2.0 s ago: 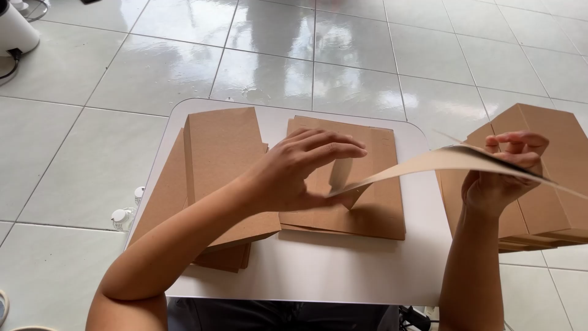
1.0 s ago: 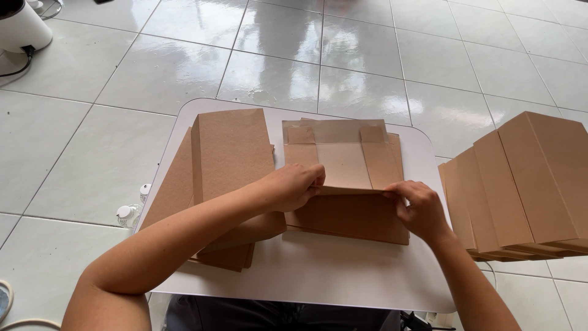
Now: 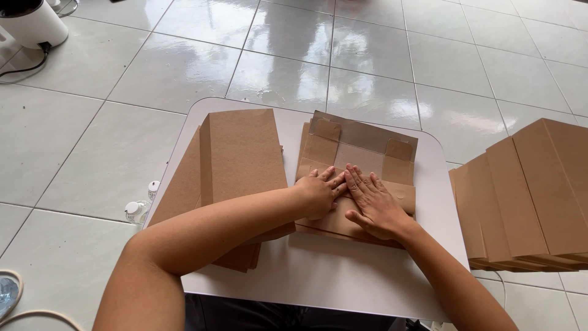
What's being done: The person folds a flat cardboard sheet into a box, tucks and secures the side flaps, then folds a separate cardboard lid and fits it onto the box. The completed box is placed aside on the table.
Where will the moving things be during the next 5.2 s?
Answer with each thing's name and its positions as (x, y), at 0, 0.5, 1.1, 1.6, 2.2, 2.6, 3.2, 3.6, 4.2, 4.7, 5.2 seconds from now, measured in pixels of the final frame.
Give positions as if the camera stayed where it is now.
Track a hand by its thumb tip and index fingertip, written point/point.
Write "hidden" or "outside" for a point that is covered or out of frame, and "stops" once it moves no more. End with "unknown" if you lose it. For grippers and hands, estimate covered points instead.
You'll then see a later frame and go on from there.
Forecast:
brown cardboard box blank: (358, 164) (358, 166) (362, 169) (365, 165) (364, 178) (365, 182) (365, 177) (365, 189) (365, 187) stops
left hand: (335, 204)/(347, 185) (332, 202)/(326, 187) (339, 200)/(329, 197) (320, 155)/(319, 114) (326, 145)/(334, 141) (329, 160)/(342, 155) (332, 145)/(330, 137) (336, 174)/(357, 156) (348, 172)/(349, 153) (337, 179)/(320, 166) (344, 177)/(340, 146)
right hand: (343, 216)/(345, 176) (364, 208)/(370, 176) (420, 188)/(437, 168) (399, 157)/(425, 130) (402, 164)/(402, 166) (395, 177)/(381, 162) (401, 158)/(398, 156) (388, 184)/(377, 163) (384, 180)/(381, 162) (411, 185)/(413, 176) (424, 181)/(421, 167)

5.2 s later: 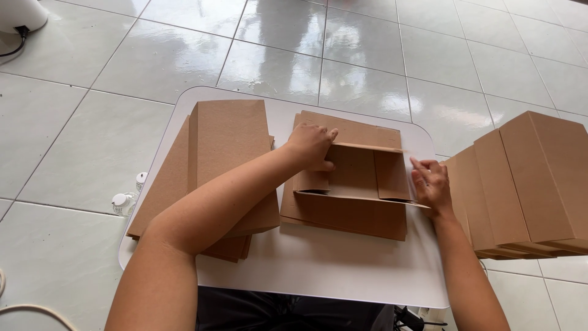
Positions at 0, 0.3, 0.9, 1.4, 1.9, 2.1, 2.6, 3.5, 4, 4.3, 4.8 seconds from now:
brown cardboard box blank: (355, 174) (359, 163) (356, 148) (352, 149) (343, 152) (344, 153) (345, 150) (356, 175) (356, 177) (352, 171) (350, 172)
left hand: (336, 167)/(332, 136) (318, 132)/(320, 138) (324, 151)/(339, 139) (314, 195)/(317, 168) (310, 174)/(318, 172) (315, 178)/(325, 172) (320, 198)/(326, 184) (318, 184)/(330, 173) (325, 148)/(325, 109) (320, 140)/(322, 115) (319, 133)/(313, 121)
right hand: (414, 172)/(411, 158) (472, 169)/(442, 151) (367, 194)/(370, 164) (386, 203)/(384, 171) (399, 192)/(397, 192) (403, 186)/(399, 190) (389, 180)/(385, 151) (392, 187)/(385, 180) (367, 160)/(380, 123) (374, 145)/(379, 130) (377, 136)/(382, 127)

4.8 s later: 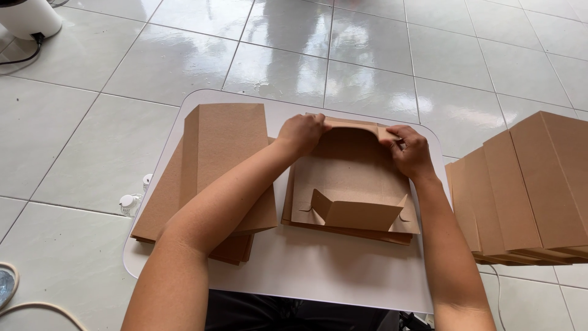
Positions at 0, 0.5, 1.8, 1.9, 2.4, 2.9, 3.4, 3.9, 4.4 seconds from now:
brown cardboard box blank: (354, 175) (350, 183) (363, 167) (358, 156) (354, 148) (353, 146) (350, 142) stops
left hand: (322, 135)/(317, 124) (318, 128)/(315, 127) (365, 130)/(346, 127) (367, 149)/(349, 137) (320, 179)/(320, 171) (329, 188)/(332, 174) (329, 193)/(333, 176) (333, 187)/(335, 178) (331, 193)/(330, 181)
right hand: (381, 138)/(386, 129) (378, 137)/(385, 143) (396, 161)/(418, 157) (398, 160)/(419, 157) (335, 217)/(338, 200) (340, 195)/(341, 191) (344, 190)/(341, 187) (344, 191)/(340, 187) (344, 192)/(336, 188)

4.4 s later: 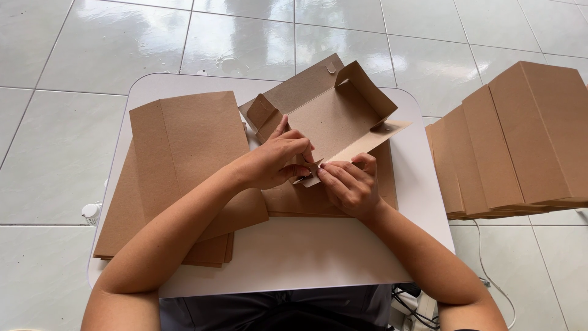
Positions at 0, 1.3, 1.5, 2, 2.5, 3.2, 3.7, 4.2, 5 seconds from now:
brown cardboard box blank: (324, 120) (350, 128) (347, 128) (354, 131) (357, 131) (331, 109) (332, 108) (316, 116) (313, 113)
left hand: (311, 176)/(309, 164) (319, 177)/(317, 168) (318, 175)/(317, 167) (319, 169)/(315, 167) (318, 164)/(317, 164) (268, 125)/(273, 121) (341, 146)/(331, 128) (382, 147)/(369, 156) (372, 132)/(371, 134)
right hand: (325, 175)/(316, 172) (319, 170)/(323, 164) (319, 169)/(321, 166) (320, 169)/(322, 170) (324, 165)/(328, 166) (385, 161)/(384, 152) (381, 151)/(377, 153) (376, 148)/(380, 144) (377, 145)/(380, 147)

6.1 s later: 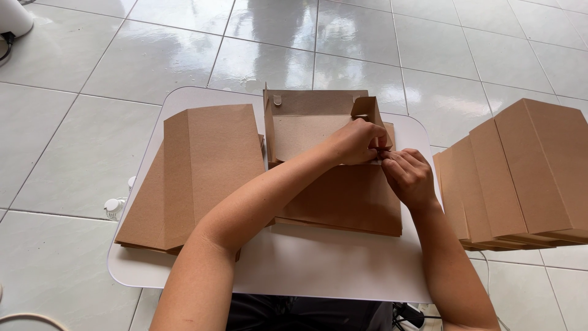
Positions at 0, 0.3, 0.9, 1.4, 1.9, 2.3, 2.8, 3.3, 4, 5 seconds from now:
brown cardboard box blank: (322, 129) (322, 128) (320, 130) (316, 129) (317, 131) (316, 129) (317, 132) (331, 122) (352, 126) (356, 138)
left hand: (374, 151)/(382, 150) (372, 152)/(382, 150) (374, 153)/(384, 149) (370, 153)/(380, 151) (369, 154)/(383, 153) (372, 151)/(382, 149) (382, 155)/(384, 158) (370, 165)/(366, 165) (345, 166)/(351, 174) (333, 183)/(331, 166)
right hand: (379, 160)/(383, 165) (380, 160)/(382, 164) (378, 160)/(384, 166) (375, 161)/(379, 167) (380, 159)/(381, 164) (385, 155)/(381, 157) (385, 155)/(381, 155) (375, 171)/(383, 160) (395, 168)/(402, 144) (345, 184)/(342, 174)

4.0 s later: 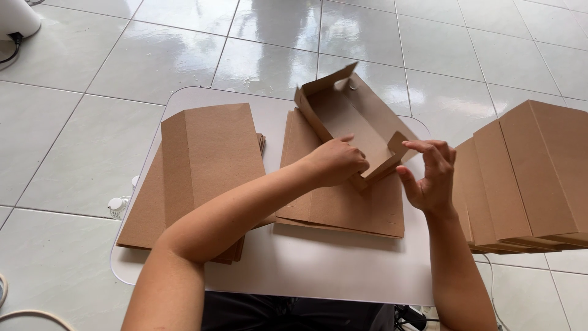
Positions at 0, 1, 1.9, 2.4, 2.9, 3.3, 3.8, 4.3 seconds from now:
brown cardboard box blank: (355, 127) (359, 139) (356, 139) (357, 140) (358, 134) (358, 133) (361, 131) (360, 125)
left hand: (348, 167)/(353, 175) (336, 184)/(333, 167) (332, 171)/(327, 170) (333, 170)/(327, 171) (334, 175)/(330, 172) stops
right hand: (398, 170)/(405, 146) (347, 185)/(345, 175) (345, 193)/(339, 187) (341, 195)/(337, 186) (338, 186)/(338, 176) (340, 184)/(341, 176) (344, 184)/(340, 176) (348, 182)/(343, 173)

